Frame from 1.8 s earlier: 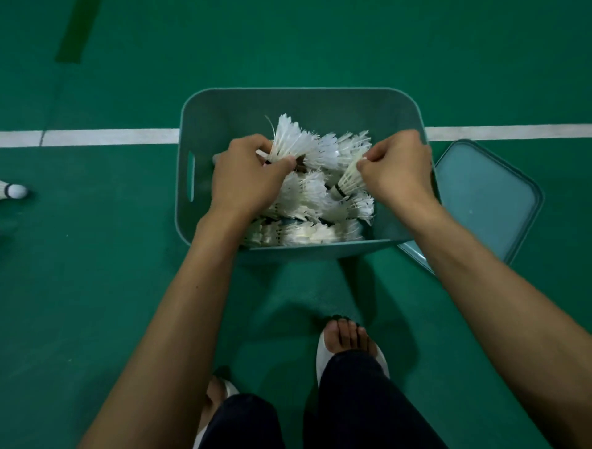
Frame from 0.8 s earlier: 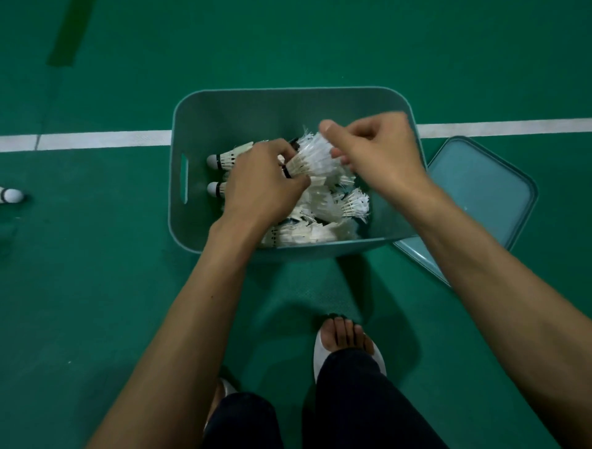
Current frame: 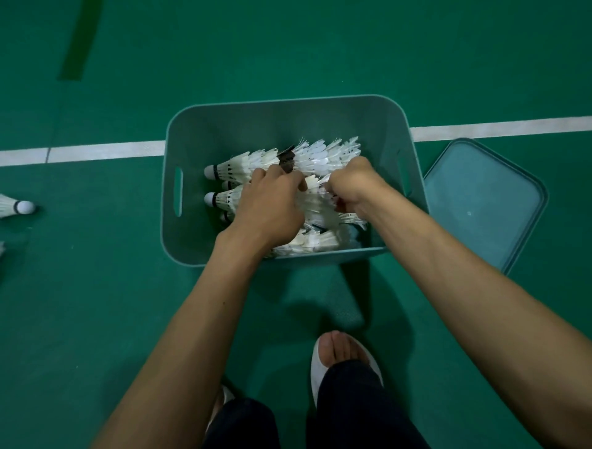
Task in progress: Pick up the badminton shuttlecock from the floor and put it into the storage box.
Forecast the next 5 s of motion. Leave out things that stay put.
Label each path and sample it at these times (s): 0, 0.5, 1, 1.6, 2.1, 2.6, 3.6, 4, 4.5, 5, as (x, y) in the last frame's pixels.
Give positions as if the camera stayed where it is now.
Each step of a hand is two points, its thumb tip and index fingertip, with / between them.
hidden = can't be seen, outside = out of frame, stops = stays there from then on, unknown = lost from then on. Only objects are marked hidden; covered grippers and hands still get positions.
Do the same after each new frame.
white shuttlecock: hidden outside outside outside outside (260, 90) (342, 187) (339, 187) hidden hidden
white shuttlecock: hidden outside outside outside outside (216, 103) (290, 201) (296, 196) (305, 200) (233, 235)
white shuttlecock: hidden outside outside hidden hidden (174, 98) (273, 228) (277, 225) (263, 188) (203, 157)
left hand: (288, 204)/(302, 182) (198, 167)/(206, 149) (28, 292)/(14, 278) outside outside (217, 94)/(206, 121) (300, 201)/(284, 191) (309, 198)/(288, 196) (277, 211)/(264, 156) (220, 171)/(201, 130)
right hand: (328, 187)/(332, 179) (240, 125)/(240, 142) (25, 279)/(52, 257) outside outside (288, 69)/(266, 63) (356, 182)/(347, 178) (369, 178)/(355, 175) (310, 196)/(316, 194) (241, 227)/(250, 218)

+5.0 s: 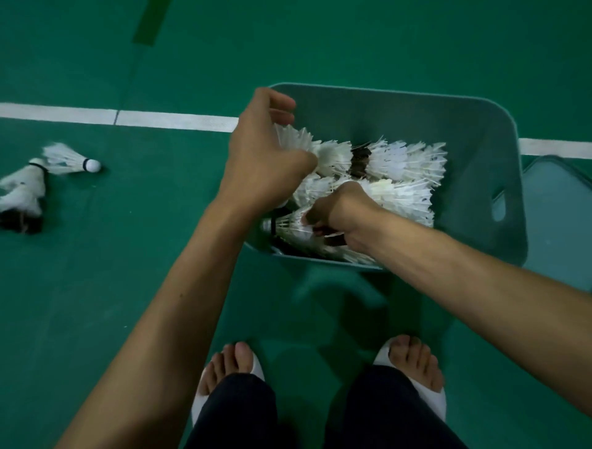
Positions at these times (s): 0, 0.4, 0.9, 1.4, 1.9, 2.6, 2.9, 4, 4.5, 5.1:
white shuttlecock: (292, 142) (313, 152) (312, 155) (311, 160) (351, 187) (347, 226) (329, 224) hidden hidden hidden
white shuttlecock: (69, 160) (69, 160) (69, 160) (69, 160) (69, 160) (69, 160) (69, 160) (69, 160) (69, 160) (128, 201)
white shuttlecock: (26, 177) (26, 177) (26, 177) (26, 177) (26, 177) (26, 177) (26, 177) (26, 177) (26, 177) (92, 208)
white shuttlecock: (20, 200) (20, 200) (20, 200) (20, 200) (20, 200) (20, 200) (20, 200) (20, 200) (20, 200) (63, 221)
black-feathered shuttlecock: (20, 221) (20, 221) (20, 221) (20, 221) (20, 221) (20, 221) (20, 221) (20, 221) (49, 235) (86, 253)
left hand: (306, 160)/(292, 113) (319, 167)/(317, 119) (316, 169)/(316, 120) (305, 178)/(313, 130) (339, 213)/(363, 149) (286, 222)/(297, 209) (290, 234)/(300, 211) (129, 224)/(107, 213) (31, 194)/outside (62, 214)/(62, 215)
right hand: (304, 219)/(312, 211) (305, 226)/(308, 217) (325, 219)/(320, 216) (314, 209)/(315, 210) (343, 190)/(346, 204) (357, 232)/(363, 231) (335, 236)/(339, 229) (81, 194)/(100, 165) (60, 190)/(24, 152) (93, 195)/(78, 183)

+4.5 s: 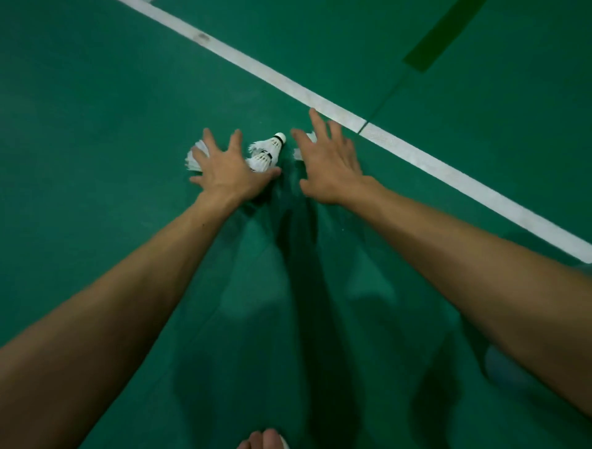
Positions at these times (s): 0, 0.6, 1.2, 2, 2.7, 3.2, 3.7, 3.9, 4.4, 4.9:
white shuttlecock: (304, 148) (363, 226) outside outside outside outside hidden hidden hidden hidden
white shuttlecock: (269, 146) (322, 214) outside outside outside outside outside outside outside outside
white shuttlecock: (260, 162) (304, 217) outside outside outside outside outside outside outside outside
black-feathered shuttlecock: (312, 250) (306, 263) outside outside outside outside outside hidden outside outside
left hand: (280, 172)/(237, 135) (312, 214)/(303, 209) outside outside outside outside outside outside outside outside
right hand: (307, 183)/(299, 134) (354, 214)/(361, 203) outside outside outside outside outside outside outside outside

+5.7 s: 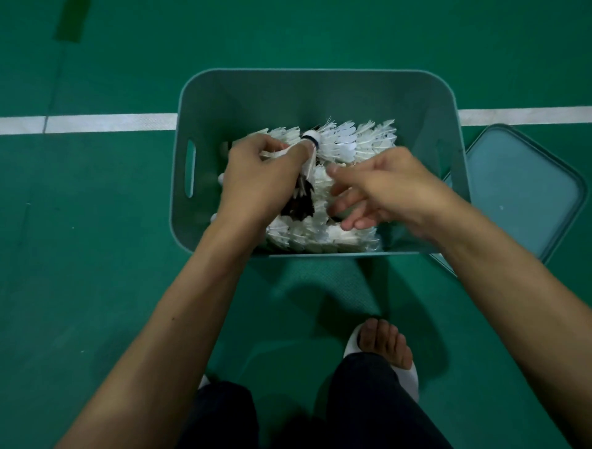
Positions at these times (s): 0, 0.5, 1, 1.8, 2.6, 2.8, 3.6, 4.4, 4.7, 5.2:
white shuttlecock: (298, 149) (361, 155) (334, 220) hidden hidden hidden hidden hidden hidden hidden
black-feathered shuttlecock: (299, 197) (308, 222) (286, 188) (310, 186) (363, 212) (353, 224) stops
white shuttlecock: hidden hidden hidden hidden hidden hidden outside outside outside (128, 117)
left hand: (311, 136)/(294, 155) (354, 181)/(333, 169) (303, 161)/(297, 158) (306, 151)/(299, 164) (311, 219)/(328, 196) (306, 225)/(328, 202) (158, 189)/(163, 171) outside outside (129, 164)/(126, 172)
right hand: (325, 173)/(334, 198) (362, 153)/(367, 163) (356, 209)/(348, 198) (342, 216)/(345, 218) (383, 205)/(373, 206) (365, 221)/(358, 218) (175, 154)/(178, 165) (15, 240)/(23, 205) outside (151, 119)/(154, 124)

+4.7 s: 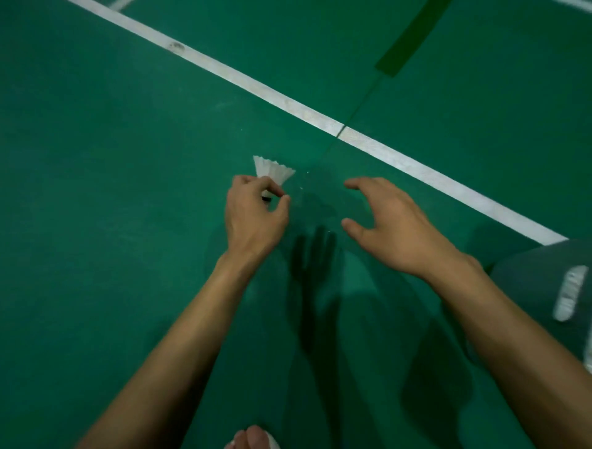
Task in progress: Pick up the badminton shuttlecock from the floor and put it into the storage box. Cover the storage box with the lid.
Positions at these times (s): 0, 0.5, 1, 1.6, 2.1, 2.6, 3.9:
white shuttlecock: (272, 175) outside outside outside outside outside outside
left hand: (286, 198)/(284, 197) outside outside outside outside outside outside
right hand: (341, 221)/(346, 183) outside outside outside outside outside outside

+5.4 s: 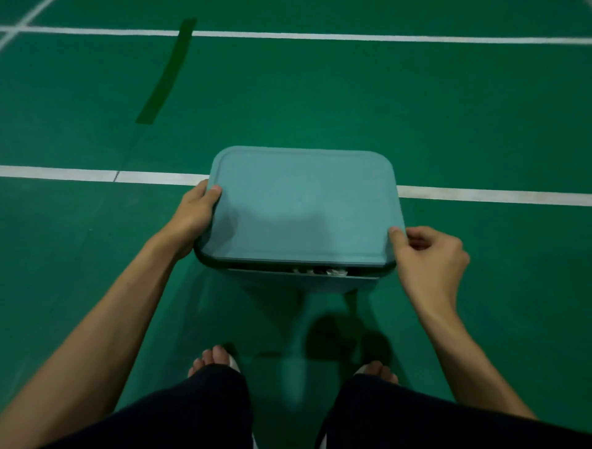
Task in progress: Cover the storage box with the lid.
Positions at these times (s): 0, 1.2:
teal plastic lid: (302, 206) (304, 219)
left hand: (217, 185)/(226, 182) (217, 207)/(213, 181)
right hand: (397, 229)/(397, 238) (394, 253)/(397, 237)

